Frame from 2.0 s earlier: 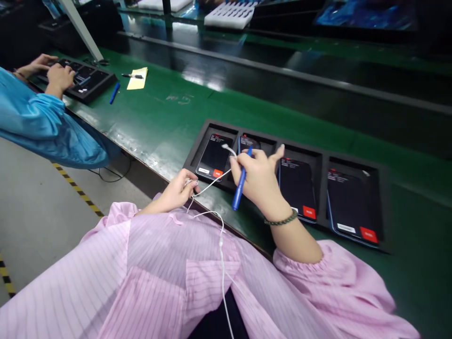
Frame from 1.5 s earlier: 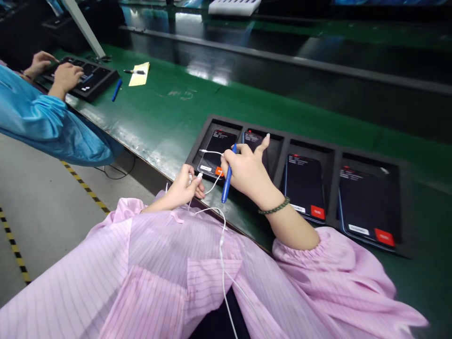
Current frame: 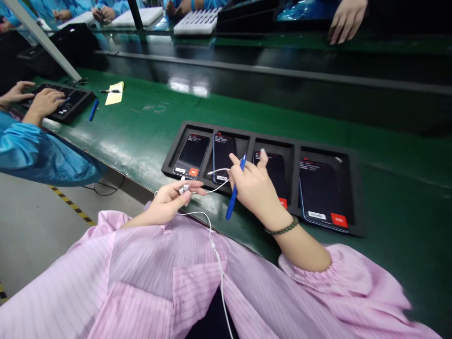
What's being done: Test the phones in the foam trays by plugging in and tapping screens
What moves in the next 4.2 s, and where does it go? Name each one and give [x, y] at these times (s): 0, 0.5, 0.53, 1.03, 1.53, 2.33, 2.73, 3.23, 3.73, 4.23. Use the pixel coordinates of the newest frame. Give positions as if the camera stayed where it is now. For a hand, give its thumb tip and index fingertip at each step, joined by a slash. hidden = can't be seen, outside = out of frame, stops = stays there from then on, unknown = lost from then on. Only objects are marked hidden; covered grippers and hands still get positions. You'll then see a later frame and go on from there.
blue pen: [236, 188] [235, 175] [238, 174] [277, 227] [303, 226] [249, 198] [249, 200] [250, 196] [336, 196] [302, 198]
white three-headed charging cable: [184, 191] [194, 200] [194, 200] [200, 193] [202, 211] [211, 222] [209, 217] [211, 219] [229, 225] [245, 231]
white wired earphones: [213, 243] [222, 248] [223, 248] [223, 251] [238, 263] [240, 258] [243, 258] [240, 260] [241, 269] [257, 266]
dark blue smartphone: [225, 155] [224, 157] [225, 156] [226, 162] [226, 176] stops
left hand: [197, 192]/[199, 184] [217, 185]/[215, 184] [218, 184]/[214, 185] [217, 177]/[213, 188] [207, 190]/[206, 193] [230, 206]/[219, 214] [228, 206]/[220, 212] [220, 200]/[220, 206] [259, 225]/[259, 228] [272, 217]/[281, 219]
right hand: [229, 172]/[226, 174] [232, 157]/[231, 165] [233, 156]/[233, 165] [243, 192]/[256, 204] [252, 199]/[244, 194] [237, 184]/[230, 187] [236, 185]/[233, 191] [236, 183]/[237, 189] [307, 181]/[324, 193] [279, 179]/[282, 189]

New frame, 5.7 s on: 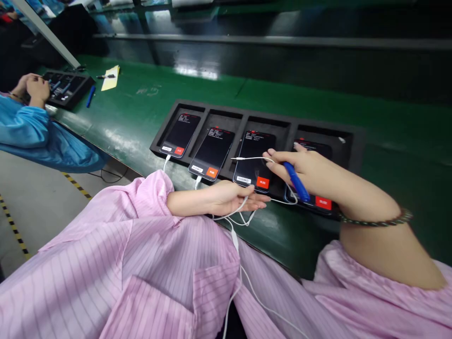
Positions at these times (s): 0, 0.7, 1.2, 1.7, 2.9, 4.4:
blue pen: [295, 181] [423, 217] [370, 188] outside [318, 142] [310, 152]
white three-headed charging cable: [230, 214] [186, 197] [186, 197] [186, 197] [207, 193] [220, 206]
white wired earphones: [234, 239] [220, 234] [208, 231] [235, 252] [246, 267] [250, 261]
left hand: [253, 188]/[262, 195] [156, 138]/[152, 131] [143, 120]/[139, 119] [161, 130]/[159, 139] [270, 189]/[274, 202] [268, 177]/[274, 189]
right hand: [264, 164]/[262, 168] [393, 164]/[386, 184] [398, 139]/[374, 157] [407, 166]/[385, 186] [304, 119]/[302, 131] [293, 136]/[290, 141]

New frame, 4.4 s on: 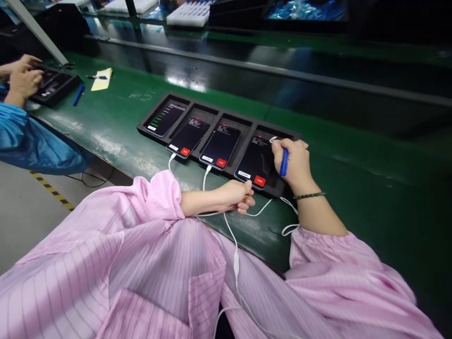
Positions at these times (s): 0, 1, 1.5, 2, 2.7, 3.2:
blue pen: [285, 161] hidden hidden [171, 145] [180, 125] [187, 115]
white three-headed charging cable: [208, 209] [187, 204] stops
white wired earphones: [236, 262] [161, 212] [215, 231] [133, 206] [133, 199] [134, 199]
left hand: [252, 182]/[257, 193] [68, 156]/[79, 165] outside outside [147, 136]/[152, 139] [149, 141]/[152, 148]

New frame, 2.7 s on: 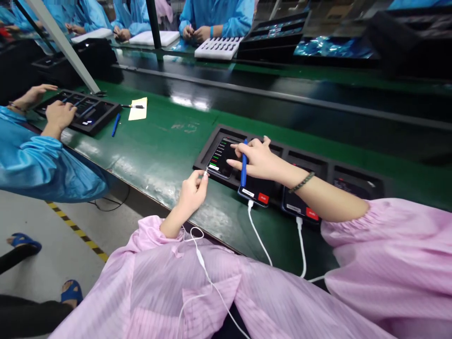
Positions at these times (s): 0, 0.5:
blue pen: [244, 164] [245, 151]
left hand: [206, 176]/[208, 178] [205, 180]/[207, 188]
right hand: [225, 163]/[235, 160] [231, 144]/[243, 146]

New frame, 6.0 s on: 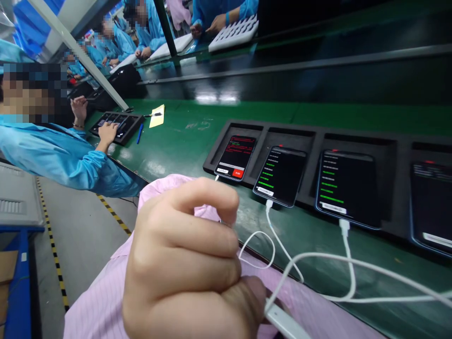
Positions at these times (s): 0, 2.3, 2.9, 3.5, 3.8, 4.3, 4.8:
white wired earphones: [284, 320] outside [253, 330] [250, 283] stops
left hand: [256, 274]/[236, 334] [276, 316]/[259, 338] outside [362, 217]/[338, 186] [362, 221]/[329, 187] [324, 199]/[310, 171] [260, 155]/[255, 146]

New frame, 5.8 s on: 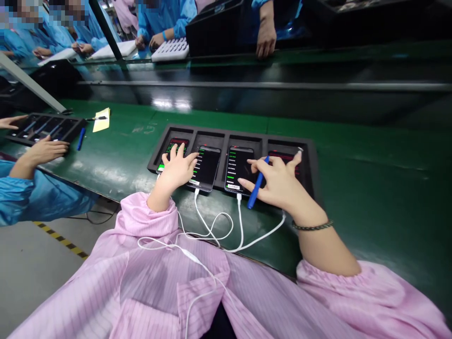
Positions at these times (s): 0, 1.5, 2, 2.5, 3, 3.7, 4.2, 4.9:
blue pen: [257, 186] hidden [364, 231] [296, 215] [292, 214] [289, 216] [293, 215] [289, 221]
left hand: [193, 161]/[196, 155] [152, 159]/[163, 156] [145, 163]/[156, 154] [202, 192]/[193, 198] [195, 192]/[191, 197] [245, 197]/[228, 198] [239, 197]/[232, 199] [262, 213]/[255, 226]

